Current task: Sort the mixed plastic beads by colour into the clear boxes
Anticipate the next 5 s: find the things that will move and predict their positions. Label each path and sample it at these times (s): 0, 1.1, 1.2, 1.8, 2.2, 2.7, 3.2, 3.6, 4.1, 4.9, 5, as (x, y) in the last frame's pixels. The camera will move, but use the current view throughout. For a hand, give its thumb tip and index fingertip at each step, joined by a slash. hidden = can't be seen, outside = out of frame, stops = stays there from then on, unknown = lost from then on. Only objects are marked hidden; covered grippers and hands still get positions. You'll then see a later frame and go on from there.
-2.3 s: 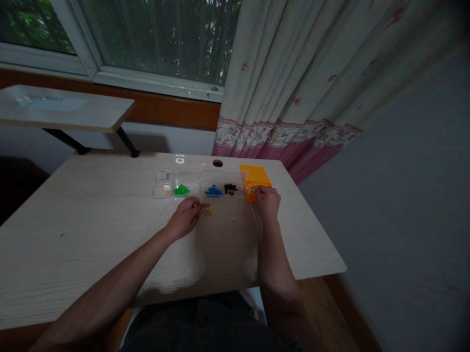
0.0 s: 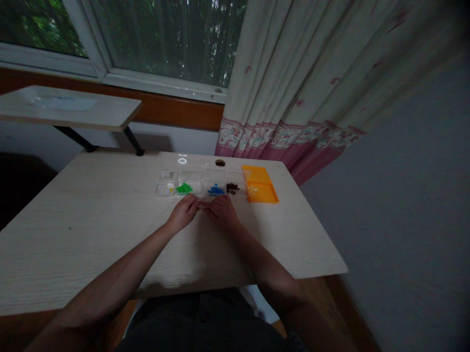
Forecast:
left hand: (199, 200)/(199, 209) (200, 201)/(198, 212) (200, 202)/(198, 211) (201, 203)/(199, 212) (204, 212)/(208, 208) (207, 215)/(209, 211) (207, 215)/(210, 210) (206, 212)/(208, 206) (210, 217)/(213, 212) (209, 216)/(209, 214) (208, 215)/(208, 214)
right hand: (203, 209)/(200, 205) (238, 189)/(236, 189) (248, 188)/(246, 188) (261, 189)/(259, 189) (239, 188)/(235, 189) (228, 193)/(225, 193) stops

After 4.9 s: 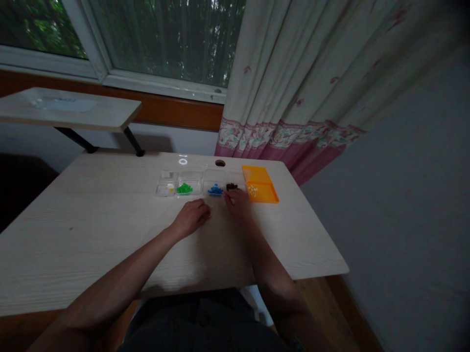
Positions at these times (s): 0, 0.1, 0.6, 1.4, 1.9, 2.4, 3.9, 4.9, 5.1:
left hand: (209, 216)/(209, 214) (208, 215)/(208, 214) (206, 212)/(206, 212) (202, 201)/(202, 205) (202, 202)/(202, 207) (203, 205)/(201, 211) (206, 212)/(207, 212) (165, 182)/(165, 187) (164, 184)/(160, 187)
right hand: (225, 194)/(222, 195) (225, 194)/(222, 195) (222, 195)/(219, 197) (205, 206)/(203, 204) (205, 206)/(203, 205) (245, 186)/(243, 185) (217, 198)/(216, 201) (215, 202)/(213, 203) (215, 201)/(213, 204)

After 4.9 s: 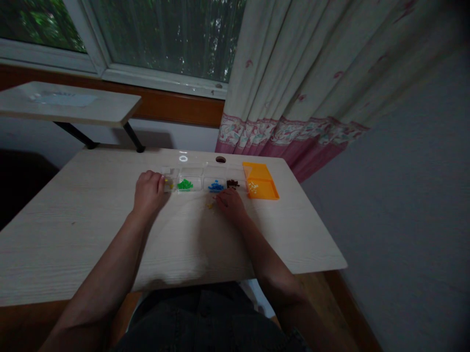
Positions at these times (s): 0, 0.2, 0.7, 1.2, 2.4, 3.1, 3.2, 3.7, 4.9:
left hand: (165, 178)/(166, 183) (165, 180)/(161, 183) (184, 188)/(184, 187) (203, 207)/(208, 202) (159, 176)/(158, 178) (157, 177)/(158, 177) (166, 179)/(167, 180) (205, 208)/(208, 204) (205, 209)/(207, 205)
right hand: (216, 198)/(214, 200) (215, 198)/(214, 200) (218, 200)/(214, 200) (215, 204)/(211, 201) (262, 186)/(261, 186) (260, 184)/(259, 183) (258, 182)/(256, 182) (215, 205)/(213, 205) (214, 205)/(212, 205)

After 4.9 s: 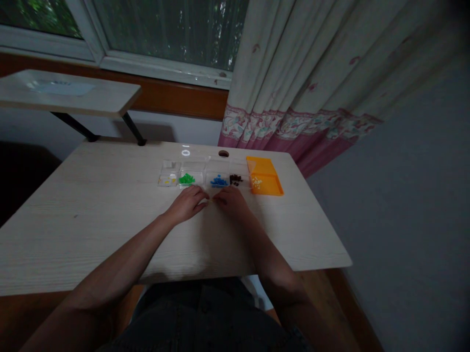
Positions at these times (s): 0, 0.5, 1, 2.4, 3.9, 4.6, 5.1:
left hand: (207, 204)/(209, 200) (207, 204)/(209, 201) (206, 203)/(208, 201) (208, 207)/(207, 206) (199, 194)/(197, 194) (158, 171)/(157, 171) (182, 179)/(182, 177)
right hand: (216, 200)/(213, 199) (215, 200)/(212, 200) (215, 200)/(212, 200) (210, 203)/(207, 203) (224, 191)/(222, 191) (265, 182)/(263, 182) (252, 178)/(249, 179)

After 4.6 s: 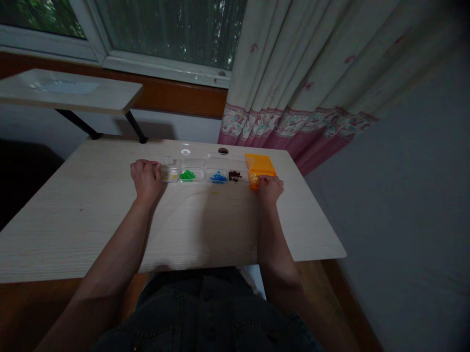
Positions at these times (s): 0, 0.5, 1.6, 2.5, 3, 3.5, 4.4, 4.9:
left hand: (160, 167)/(159, 167) (183, 175)/(183, 173) (207, 199)/(209, 192) (206, 197)/(204, 197) (172, 170)/(170, 170) (164, 167)/(164, 168) (204, 195)/(207, 192) (209, 198)/(210, 193)
right hand: (263, 178)/(261, 178) (250, 174)/(248, 175) (218, 192)/(216, 192) (214, 202)/(214, 202) (252, 172)/(249, 175) unknown

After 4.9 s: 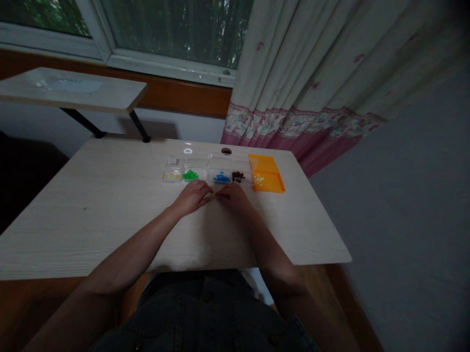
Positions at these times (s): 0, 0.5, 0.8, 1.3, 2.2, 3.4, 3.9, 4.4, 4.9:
left hand: (211, 199)/(213, 194) (211, 197)/(212, 197) (208, 193)/(207, 194) (173, 170)/(173, 171) (208, 194)/(209, 188) (170, 169)/(168, 170) (168, 166)/(162, 149) (170, 165)/(175, 159) (174, 180)/(179, 169)
right hand: (217, 197)/(215, 196) (218, 196)/(216, 197) (217, 195)/(216, 195) (218, 193)/(217, 194) (211, 191)/(209, 191) (219, 186)/(215, 187) stops

